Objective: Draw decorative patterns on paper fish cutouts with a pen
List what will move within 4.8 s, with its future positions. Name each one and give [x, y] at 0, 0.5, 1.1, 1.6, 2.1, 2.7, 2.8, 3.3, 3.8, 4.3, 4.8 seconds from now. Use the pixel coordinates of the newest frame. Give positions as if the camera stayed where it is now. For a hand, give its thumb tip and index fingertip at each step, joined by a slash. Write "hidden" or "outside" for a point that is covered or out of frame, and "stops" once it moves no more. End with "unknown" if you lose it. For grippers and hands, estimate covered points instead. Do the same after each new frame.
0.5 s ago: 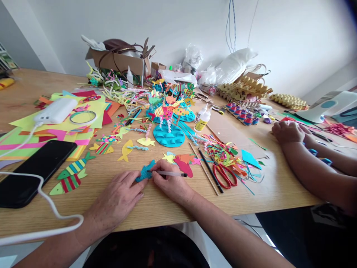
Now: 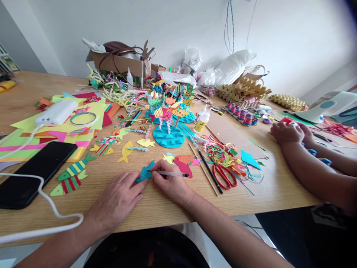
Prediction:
translucent pen with black end: [167, 173] [167, 173] [168, 164] [167, 167] [167, 168] [167, 169] [167, 169] [167, 170] stops

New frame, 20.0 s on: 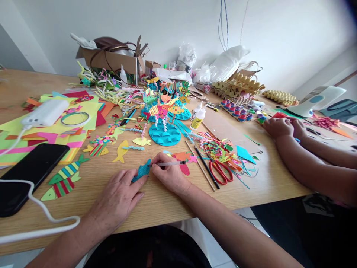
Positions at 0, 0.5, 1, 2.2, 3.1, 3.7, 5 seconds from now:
translucent pen with black end: [166, 164] [165, 164] [169, 163] [167, 163] [168, 163] [168, 162] [176, 160]
right hand: [154, 166]/[153, 167] [154, 166]/[152, 167] [156, 165]/[154, 166] [155, 165]/[154, 166] [156, 165]/[155, 166] [155, 164]/[153, 165] [161, 160]/[160, 162]

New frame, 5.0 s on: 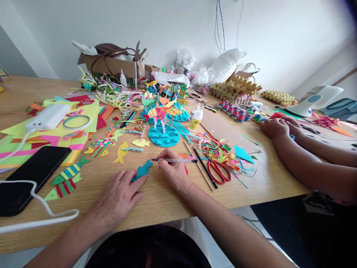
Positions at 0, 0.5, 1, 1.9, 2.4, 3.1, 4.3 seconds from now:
translucent pen with black end: [173, 160] [171, 162] [165, 159] [166, 163] [164, 165] [171, 178] [192, 179]
blue paper fish: [143, 170] [141, 170] [139, 178] [137, 180] [134, 178] [72, 171] [67, 174]
left hand: [138, 188]/[146, 178] [133, 181]/[145, 176] [133, 181]/[143, 179] [124, 183]/[146, 182] [113, 176]/[123, 163] [57, 170]/[61, 163] [167, 164]/[174, 162]
right hand: [159, 160]/[158, 162] [156, 157]/[151, 158] [152, 163]/[150, 157] [151, 175]/[149, 164] [151, 171]/[144, 160] [153, 179]/[146, 171] [185, 174]/[181, 162]

